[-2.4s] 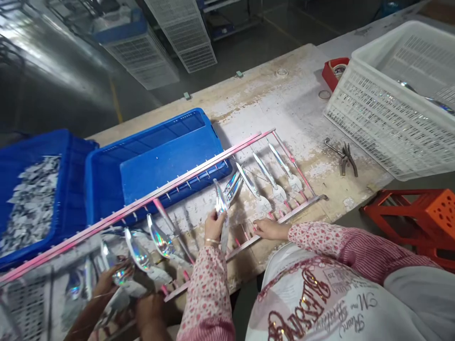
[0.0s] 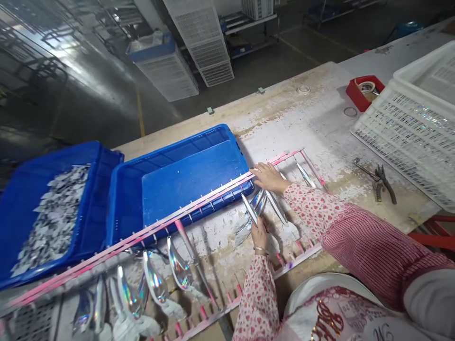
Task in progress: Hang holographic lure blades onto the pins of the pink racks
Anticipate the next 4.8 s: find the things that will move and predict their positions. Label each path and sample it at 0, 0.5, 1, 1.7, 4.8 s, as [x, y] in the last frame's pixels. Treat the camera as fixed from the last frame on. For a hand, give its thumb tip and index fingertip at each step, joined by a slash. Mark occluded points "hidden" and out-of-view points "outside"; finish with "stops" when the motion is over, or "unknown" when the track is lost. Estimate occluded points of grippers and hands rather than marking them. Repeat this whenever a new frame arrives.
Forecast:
right hand: [255, 181]/[249, 171] [255, 181]/[250, 171] [257, 182]/[251, 171] [257, 183]/[251, 171] [262, 270]/[261, 270]

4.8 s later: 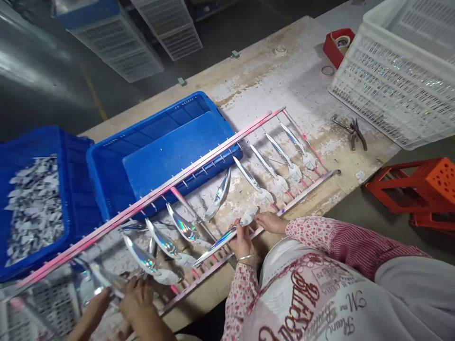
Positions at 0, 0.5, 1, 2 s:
right hand: [257, 221]/[256, 222] [257, 221]/[256, 222] [249, 209]/[250, 210] [239, 186]/[234, 182]

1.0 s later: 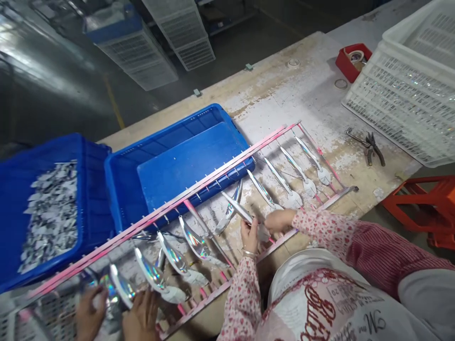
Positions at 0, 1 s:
left hand: [253, 216]/[253, 218] [238, 208]/[229, 202]
right hand: [262, 224]/[263, 225] [254, 200]/[248, 196]

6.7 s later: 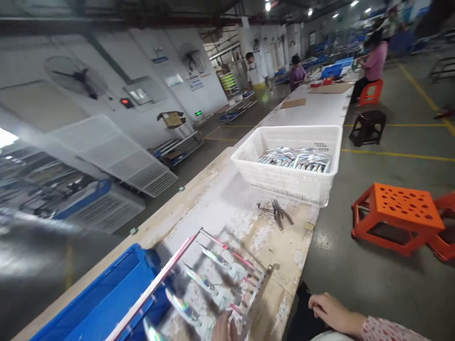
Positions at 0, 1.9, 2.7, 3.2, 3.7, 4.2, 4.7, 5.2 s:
thin roll of masking tape: hidden [208, 194] [223, 267] outside outside outside outside outside
right hand: [319, 309]/[311, 312] [212, 193]/[213, 201] [241, 267]/[241, 274] outside outside outside outside [230, 335]/[230, 336]

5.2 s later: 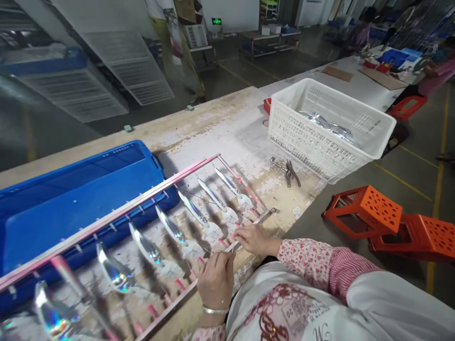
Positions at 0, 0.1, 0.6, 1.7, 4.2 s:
holographic lure blade: [115, 271] [115, 271] [115, 271] [125, 278] [141, 269]
thin roll of masking tape: [235, 243] [238, 239] [271, 193] [246, 204] hidden
left hand: [233, 254]/[231, 260] [233, 250]/[231, 256] [243, 245]/[244, 252] [142, 318]/[146, 321] [154, 305]/[154, 298]
right hand: [235, 238]/[233, 239] [240, 234]/[238, 234] [272, 187]/[269, 189] [156, 302]/[160, 306] [158, 297]/[163, 290]

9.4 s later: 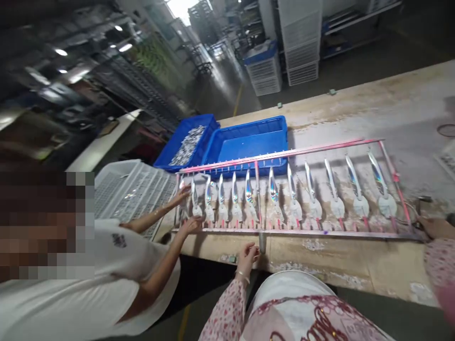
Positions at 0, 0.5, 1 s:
left hand: [258, 245]/[254, 245] [257, 258]/[253, 258] [252, 237]/[254, 234]

